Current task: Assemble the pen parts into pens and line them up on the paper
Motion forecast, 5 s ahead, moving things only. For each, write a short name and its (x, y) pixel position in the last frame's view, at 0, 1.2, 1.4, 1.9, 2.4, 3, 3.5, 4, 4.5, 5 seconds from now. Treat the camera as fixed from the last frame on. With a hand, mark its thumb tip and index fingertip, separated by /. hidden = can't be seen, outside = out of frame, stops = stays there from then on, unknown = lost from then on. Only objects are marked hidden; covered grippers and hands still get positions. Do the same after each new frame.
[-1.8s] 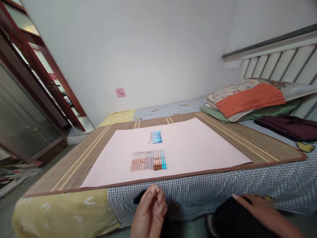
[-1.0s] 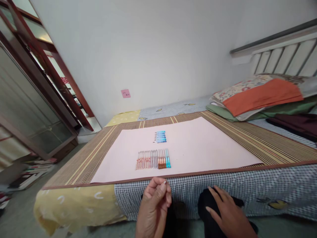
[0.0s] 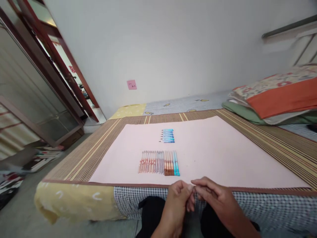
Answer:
pale lavender pen: (163, 163) (163, 163) (163, 163) hidden hidden hidden hidden hidden hidden (159, 152)
left hand: (192, 183)/(192, 195) (138, 147)/(139, 147) (137, 147)/(138, 148) (138, 148)/(139, 148) (139, 148)/(140, 148) (140, 148)/(141, 148) (140, 148)/(141, 148) (140, 147)/(141, 148) (139, 147)/(141, 149) (142, 146)/(143, 148)
right hand: (197, 187)/(192, 186) (183, 151)/(183, 154) (182, 151)/(182, 154) (162, 170)/(160, 160) (159, 179)/(157, 161) (161, 175)/(156, 162) (161, 174)/(155, 161) (160, 165)/(157, 154) (161, 178)/(156, 156) (166, 157)/(163, 159)

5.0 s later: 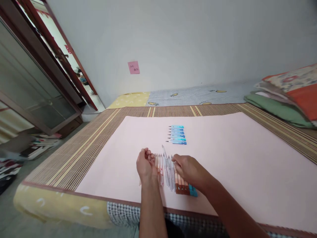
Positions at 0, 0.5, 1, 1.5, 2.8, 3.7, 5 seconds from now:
pale lavender pen: (167, 157) (164, 149) (159, 149) (184, 150) (184, 149) (188, 148) (189, 150)
left hand: (145, 148)/(146, 150) (145, 147)/(147, 150) (150, 146)/(150, 148) (176, 146)/(177, 144) (177, 144)/(176, 147) (185, 149)/(182, 145) (180, 144)/(186, 155)
right hand: (177, 165)/(173, 168) (165, 154)/(167, 154) (166, 152)/(165, 154) (201, 148)/(190, 149) (208, 145)/(192, 147) (197, 147)/(193, 146) (201, 146)/(196, 146)

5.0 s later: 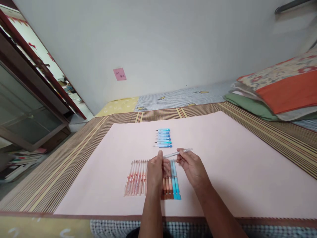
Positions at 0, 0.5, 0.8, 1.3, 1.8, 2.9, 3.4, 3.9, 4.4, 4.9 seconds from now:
pale lavender pen: (171, 155) (172, 154) (172, 154) (173, 154) (165, 154) (174, 158) (178, 167) (171, 161) (163, 157) (162, 158)
translucent pen barrel: hidden hidden hidden hidden (194, 148) (192, 147) (185, 147) (179, 156) (168, 157) hidden
left hand: (161, 150)/(169, 160) (162, 150)/(168, 158) (167, 152)/(166, 157) (165, 151)/(165, 158) (159, 150)/(161, 157) (173, 156)/(170, 160) (182, 164)/(184, 164) (181, 156)/(179, 163) (166, 151)/(168, 157) (165, 151)/(166, 158)
right hand: (180, 150)/(178, 150) (179, 150)/(178, 151) (179, 151)/(177, 151) (181, 151)/(180, 150) (191, 146)/(192, 147) (185, 147)/(184, 149) (183, 148)/(180, 153) (177, 150)/(170, 151) (168, 160)/(164, 152) (167, 159)/(163, 154)

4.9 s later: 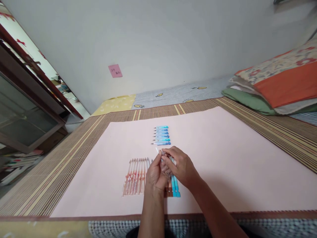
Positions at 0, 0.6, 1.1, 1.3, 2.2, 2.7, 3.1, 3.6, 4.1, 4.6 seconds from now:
pale lavender pen: (160, 155) (155, 159) (156, 158) (156, 159) (162, 161) (167, 162) (169, 167) (174, 170) (176, 160) (175, 158)
translucent pen barrel: hidden hidden hidden hidden (167, 154) (169, 155) (179, 148) (182, 147) hidden hidden
left hand: (163, 148)/(164, 156) (158, 152)/(158, 154) (158, 151)/(160, 154) (159, 151)/(161, 153) (165, 150)/(167, 154) (169, 155)/(173, 161) (171, 154)/(179, 163) (178, 158)/(184, 166) (176, 156)/(181, 162) (176, 158)/(178, 158)
right hand: (165, 156)/(161, 152) (187, 147)/(183, 145) (182, 157)/(179, 160) (180, 155)/(177, 155) (170, 155)/(171, 156) (171, 149)/(170, 159) (181, 143)/(180, 147) (185, 141)/(183, 144) (179, 148)/(175, 152) (176, 155)/(171, 152)

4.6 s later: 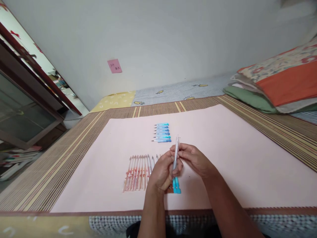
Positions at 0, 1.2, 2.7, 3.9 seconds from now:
pale lavender pen: (176, 155) (177, 148) (180, 146) (180, 146)
left hand: (178, 156)/(179, 155) (179, 152)/(174, 148) (180, 153)/(176, 160) (181, 153)/(176, 160)
right hand: (177, 152)/(172, 150) (174, 148)/(179, 153) (181, 144)/(175, 144) (177, 147)/(175, 148)

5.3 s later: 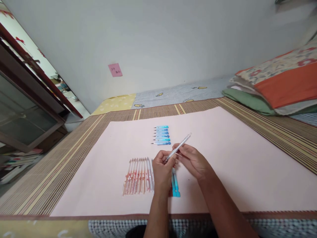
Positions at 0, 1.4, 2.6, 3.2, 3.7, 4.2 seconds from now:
pale lavender pen: (177, 149) (175, 148) (173, 149) (174, 150) (161, 166) (174, 175)
left hand: (177, 153)/(174, 155) (173, 152)/(172, 155) (172, 152)/(171, 155) (172, 153)/(170, 156) (157, 163)/(155, 164) (148, 181)/(152, 173)
right hand: (180, 146)/(175, 146) (187, 141)/(185, 133) (186, 143)/(185, 135) (189, 143)/(185, 135) (169, 170)/(169, 173) (176, 185)/(175, 173)

